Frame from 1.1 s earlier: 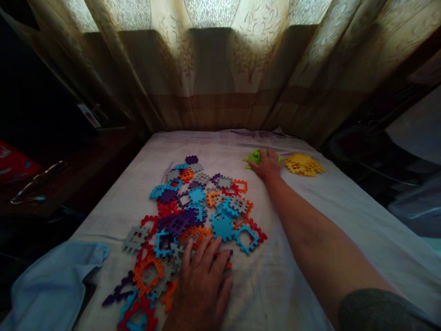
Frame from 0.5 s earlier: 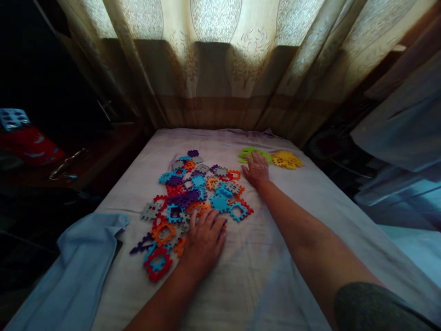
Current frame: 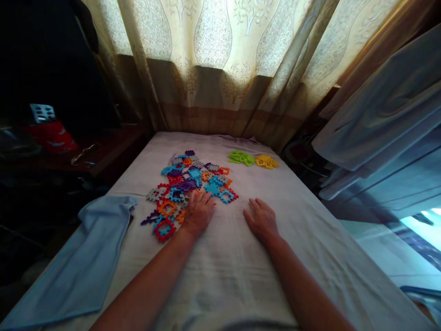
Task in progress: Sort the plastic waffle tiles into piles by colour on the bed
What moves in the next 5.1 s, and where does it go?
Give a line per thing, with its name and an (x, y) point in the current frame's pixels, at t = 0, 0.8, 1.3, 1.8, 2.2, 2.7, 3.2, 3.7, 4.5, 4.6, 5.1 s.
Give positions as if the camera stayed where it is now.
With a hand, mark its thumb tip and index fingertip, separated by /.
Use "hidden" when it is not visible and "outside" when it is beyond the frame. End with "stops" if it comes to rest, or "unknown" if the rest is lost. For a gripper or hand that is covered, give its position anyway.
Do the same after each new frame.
orange square waffle tile: hidden hidden (211, 217) (213, 219) (218, 222) (229, 216) (256, 209) (256, 211) stops
orange open-centre tile: hidden hidden (203, 201) (203, 201) (203, 201) (203, 201) (203, 201) (203, 201) (200, 201) (202, 200) (259, 201)
left hand: (213, 207)/(216, 200) (201, 211)/(190, 194) (188, 223)/(188, 209) (191, 227)/(189, 221) (195, 233)/(199, 222) (190, 228)/(189, 222) (183, 224)/(182, 220) (182, 223)/(183, 219) (181, 221)/(182, 215) stops
right hand: (248, 208)/(250, 198) (262, 213)/(259, 209) (225, 221)/(219, 215) (215, 227)/(213, 222) (218, 230)/(219, 225) (227, 219)/(231, 211) (254, 211)/(258, 205) (244, 213)/(242, 206) (203, 206)/(200, 204) (205, 206)/(202, 203) (256, 205)/(255, 201)

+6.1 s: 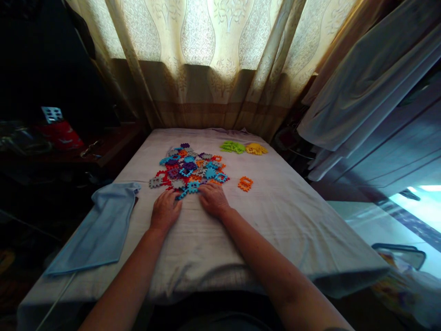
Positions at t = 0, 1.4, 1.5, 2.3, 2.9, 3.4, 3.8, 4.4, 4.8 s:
orange waffle tile: (213, 183) (241, 182) (241, 181) (243, 177) hidden hidden hidden hidden hidden
orange square frame tile: hidden hidden hidden hidden (210, 174) (210, 174) (210, 174) (211, 173) (243, 166)
left hand: (179, 201)/(180, 196) (179, 202)/(180, 195) (179, 202)/(180, 196) (180, 201)/(182, 195) (160, 174)/(160, 172) (163, 174)/(162, 172) (164, 175)/(163, 173) unknown
right hand: (203, 196)/(198, 189) (241, 186)/(243, 183) (242, 185)/(243, 182) (199, 178)/(196, 171) (221, 177)/(220, 172) (212, 178)/(216, 187) (215, 174)/(212, 168) (213, 172)/(210, 170) (246, 167)/(245, 164)

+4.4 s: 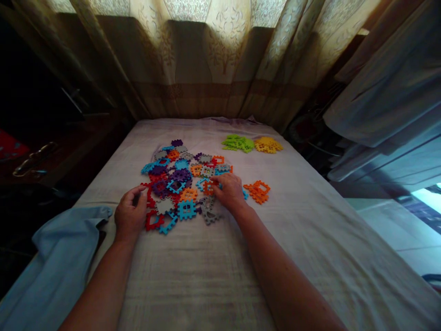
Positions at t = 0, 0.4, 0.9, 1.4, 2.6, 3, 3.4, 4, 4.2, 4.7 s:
orange square frame tile: (210, 188) (255, 176) (263, 186) hidden hidden hidden hidden hidden hidden hidden
orange square waffle tile: (189, 195) (189, 195) (189, 195) (187, 195) (191, 195) (223, 180) (252, 182) (253, 170) hidden hidden
right hand: (213, 185)/(209, 181) (257, 175)/(256, 170) (231, 178)/(230, 171) (194, 199)/(189, 192) (192, 200)/(191, 190) (227, 177)/(222, 173) (249, 183)/(248, 175) (247, 170)/(249, 164) (231, 175)/(232, 166) (209, 198)/(205, 188)

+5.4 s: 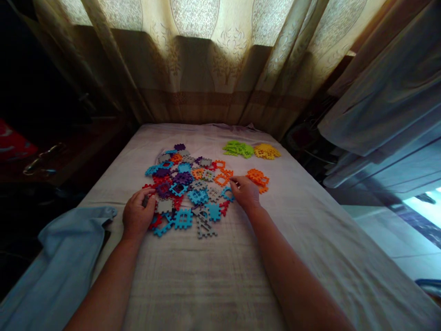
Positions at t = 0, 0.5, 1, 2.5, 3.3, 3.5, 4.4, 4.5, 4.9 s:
orange square frame tile: (222, 179) (219, 177) (258, 175) hidden hidden hidden hidden hidden hidden
orange triangular tile: (227, 173) (227, 173) (227, 173) (267, 178) hidden hidden hidden hidden hidden
orange square waffle tile: (198, 173) (198, 173) (198, 173) (198, 173) (198, 173) (197, 174) (197, 173) (198, 174) (206, 168)
right hand: (231, 182)/(228, 180) (222, 182)/(220, 182) (258, 177)/(258, 176) (267, 176)/(271, 173) (205, 181)/(204, 183) (201, 178)/(198, 172) (201, 178)/(202, 176) (200, 178)/(202, 175) (207, 174)/(209, 171)

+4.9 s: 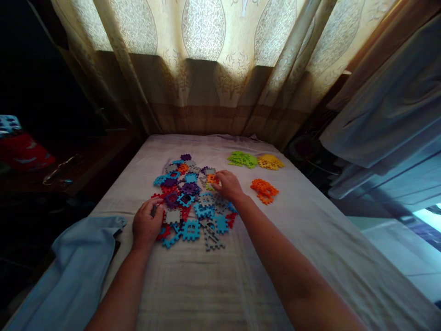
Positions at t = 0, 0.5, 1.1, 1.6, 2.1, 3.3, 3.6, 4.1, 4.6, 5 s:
orange square waffle tile: (213, 178) (270, 189) hidden hidden hidden hidden hidden hidden hidden hidden
orange square frame tile: (224, 174) (224, 174) (226, 175) (250, 177) hidden hidden hidden hidden hidden hidden
orange open-centre tile: (183, 168) (183, 168) (183, 168) (183, 168) (183, 168) (226, 168) (260, 184) (238, 181) (246, 180) (259, 184)
grey square tile: hidden hidden hidden hidden hidden (226, 181) (266, 193) (243, 197) (215, 208) (215, 208)
left hand: (160, 205)/(162, 202) (161, 206)/(163, 202) (160, 206)/(162, 202) (160, 206)/(163, 202) (159, 206)/(162, 202) (150, 206)/(155, 202) (152, 205)/(156, 201) stops
right hand: (214, 184)/(215, 181) (270, 188)/(274, 188) (226, 180)/(225, 172) (250, 181)/(253, 174) (233, 179)/(233, 175) (231, 167)/(230, 163) (270, 179)/(267, 177) (244, 178)/(240, 176) (252, 178)/(249, 176) (254, 188)/(258, 179)

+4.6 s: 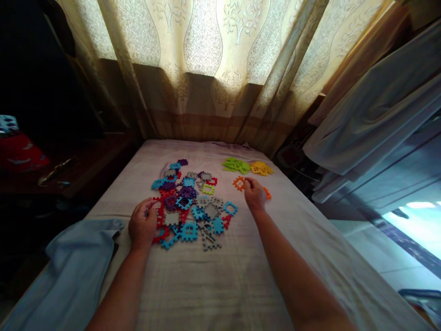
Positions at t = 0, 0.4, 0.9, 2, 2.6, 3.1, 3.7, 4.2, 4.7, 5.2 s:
orange open-centre tile: (240, 184) (252, 188) hidden hidden hidden hidden hidden hidden hidden hidden
pile of orange waffle tiles: (265, 193) (257, 189) (270, 183) (279, 185) stops
light blue square tile: (189, 232) (189, 232) (189, 232) (189, 232) (189, 232) (192, 233) (198, 240) (199, 239) (247, 211) (251, 210)
left hand: (154, 206)/(156, 203) (154, 206)/(156, 203) (154, 207)/(157, 204) (157, 208)/(159, 204) (164, 229)/(164, 220) (190, 252)/(190, 238) (193, 253)/(192, 244) (192, 256)/(194, 239) (175, 249)/(175, 236) (174, 246)/(170, 230)
right hand: (245, 182)/(242, 180) (247, 192)/(250, 183) (262, 182)/(263, 179) (210, 236)/(210, 209) (222, 227)/(217, 223) (216, 240)/(212, 237) (212, 247)/(208, 238) (202, 255)/(201, 242) (248, 219)/(251, 212) (255, 219)/(254, 214)

